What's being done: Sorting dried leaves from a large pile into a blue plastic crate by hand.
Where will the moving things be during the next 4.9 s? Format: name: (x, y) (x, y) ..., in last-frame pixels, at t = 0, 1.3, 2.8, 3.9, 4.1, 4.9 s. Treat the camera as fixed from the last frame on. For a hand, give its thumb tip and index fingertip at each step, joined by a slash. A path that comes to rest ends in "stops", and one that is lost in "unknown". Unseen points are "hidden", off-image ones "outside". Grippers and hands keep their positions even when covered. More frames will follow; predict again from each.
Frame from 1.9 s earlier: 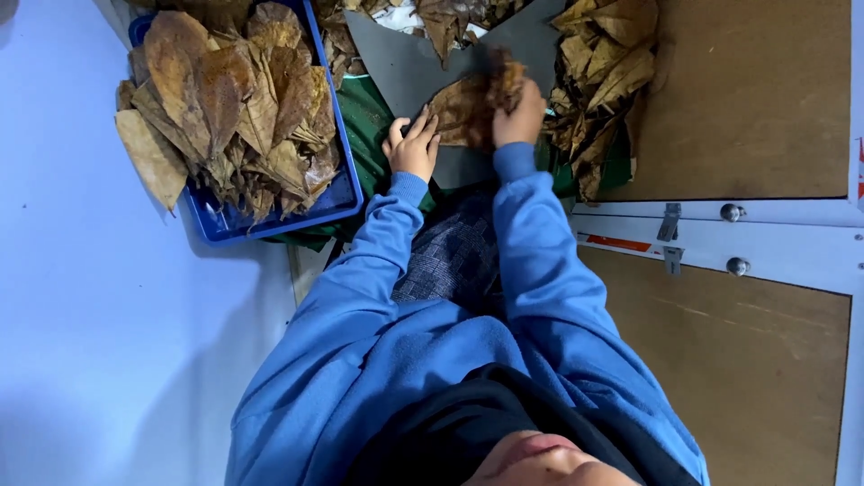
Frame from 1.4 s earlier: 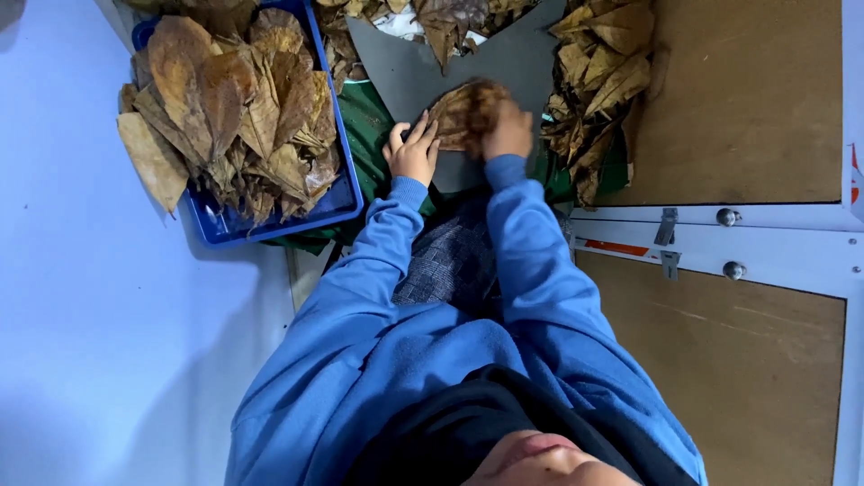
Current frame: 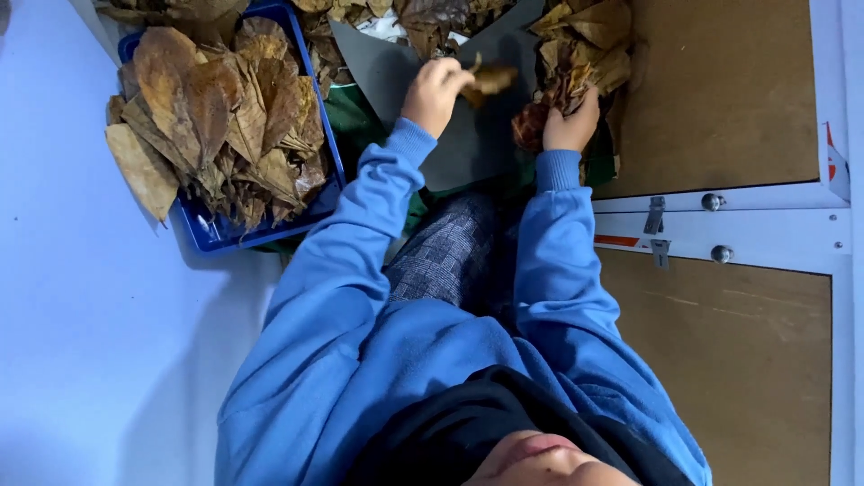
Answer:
crumpled brown-stained rag: (551, 105) (479, 133) (477, 111) (446, 100) (446, 99) (442, 93)
broad golden-brown dried leaf: (489, 80) (466, 115) (452, 124) (485, 86) (483, 79) (479, 74)
left hand: (463, 84)/(461, 79) (443, 151)/(447, 133) (437, 154)/(439, 133) (425, 117)/(420, 98) (421, 110)/(425, 98) (419, 104)/(420, 92)
right hand: (556, 109)/(583, 80) (486, 142)/(495, 111) (482, 121)/(497, 90) (459, 113)/(462, 81) (458, 112)/(464, 85) (449, 108)/(454, 79)

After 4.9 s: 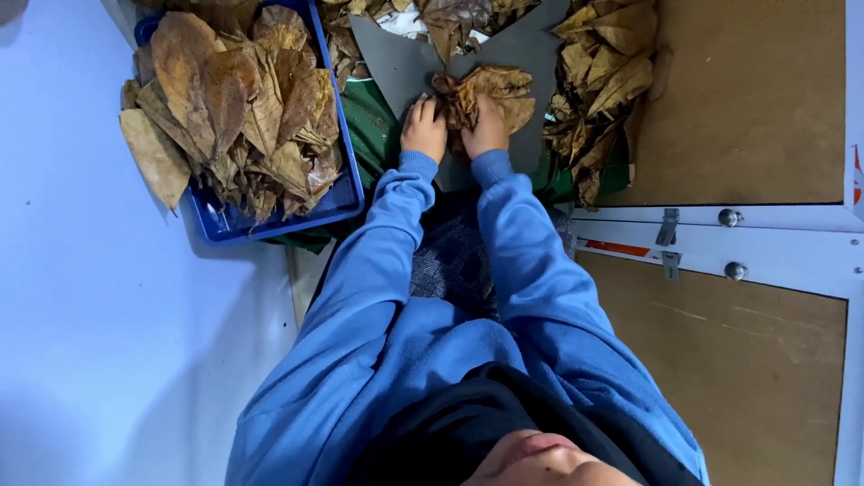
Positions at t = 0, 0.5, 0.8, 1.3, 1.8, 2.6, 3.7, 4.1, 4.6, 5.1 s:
crumpled brown-stained rag: (459, 111) (513, 119) (511, 131) (484, 150) (479, 150) (484, 157) (465, 128) (502, 108) (492, 126) (451, 121)
broad golden-brown dried leaf: (497, 93) (480, 106) (476, 115) (258, 94) (221, 130) stops
narrow torn gray-brown dried leaf: (456, 11) (456, 11) (456, 11) (456, 11) (456, 11) (472, 0) (497, 118) (464, 131) (462, 126) (493, 115)
left hand: (434, 118)/(436, 107) (440, 117)/(439, 111) (432, 111)/(431, 112) (225, 145)/(223, 143) (272, 128)/(253, 115) (414, 33)/(414, 27) (426, 131)/(431, 126) (426, 132)/(432, 128) (426, 132)/(430, 128) (420, 129)/(425, 123)
right hand: (465, 126)/(472, 97) (515, 127)/(526, 110) (516, 138)/(531, 120) (486, 160)/(497, 143) (478, 164)/(491, 146) (482, 177)/(504, 149) (479, 142)/(485, 112) (498, 129)/(519, 103) (494, 138)/(519, 116) (452, 135)/(465, 108)

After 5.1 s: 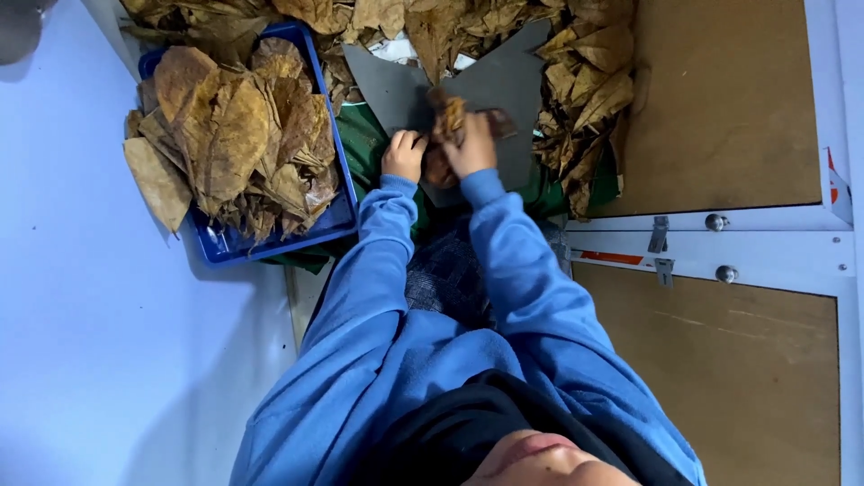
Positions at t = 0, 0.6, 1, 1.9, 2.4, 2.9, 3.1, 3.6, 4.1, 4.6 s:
crumpled brown-stained rag: (447, 131) (507, 127) (445, 151) (463, 145) (529, 147) (529, 158) (476, 147) (445, 118) (495, 108) (457, 112)
narrow torn gray-brown dried leaf: (486, 124) (465, 131) (479, 128) (478, 128) (468, 129) (460, 107) (458, 108) (469, 102) (446, 107) (434, 114)
left hand: (417, 140)/(422, 134) (422, 137)/(429, 133) (423, 139)/(425, 136) (420, 140)/(426, 135) (418, 137)/(423, 131) (424, 131)/(424, 132) (420, 135)/(418, 131) (416, 123)/(412, 124) stops
right hand: (448, 144)/(459, 118) (505, 130)/(532, 115) (446, 157)/(461, 132) (465, 151)/(485, 131) (531, 142)/(561, 135) (531, 157)/(550, 149) (476, 148)/(494, 133) (453, 131)/(466, 106) (493, 107)/(521, 92) (466, 123)/(479, 100)

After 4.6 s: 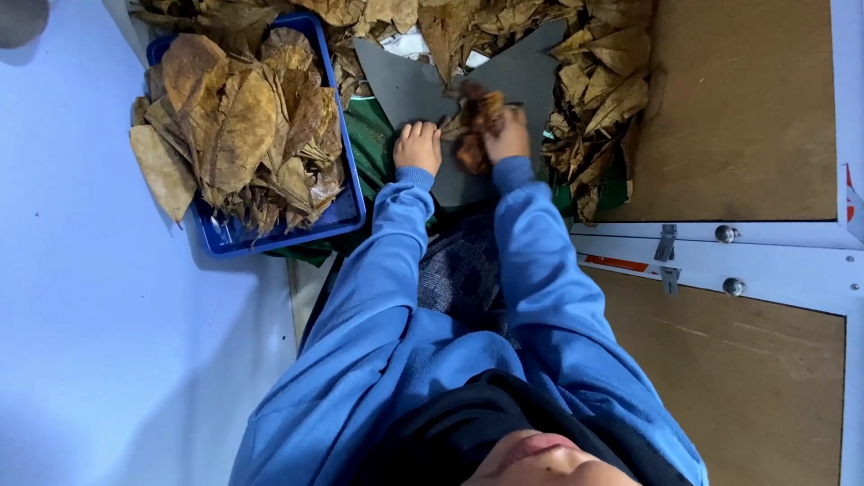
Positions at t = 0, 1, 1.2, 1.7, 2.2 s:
crumpled brown-stained rag: (479, 121) (507, 123) (523, 115) (467, 131) (505, 117)
narrow torn gray-brown dried leaf: (458, 124) (471, 118) (473, 118) (492, 120) (466, 122)
right hand: (488, 133)/(502, 110) (509, 129)/(527, 117) (521, 117)/(546, 102) (474, 141)/(487, 115) (510, 125)/(528, 103)

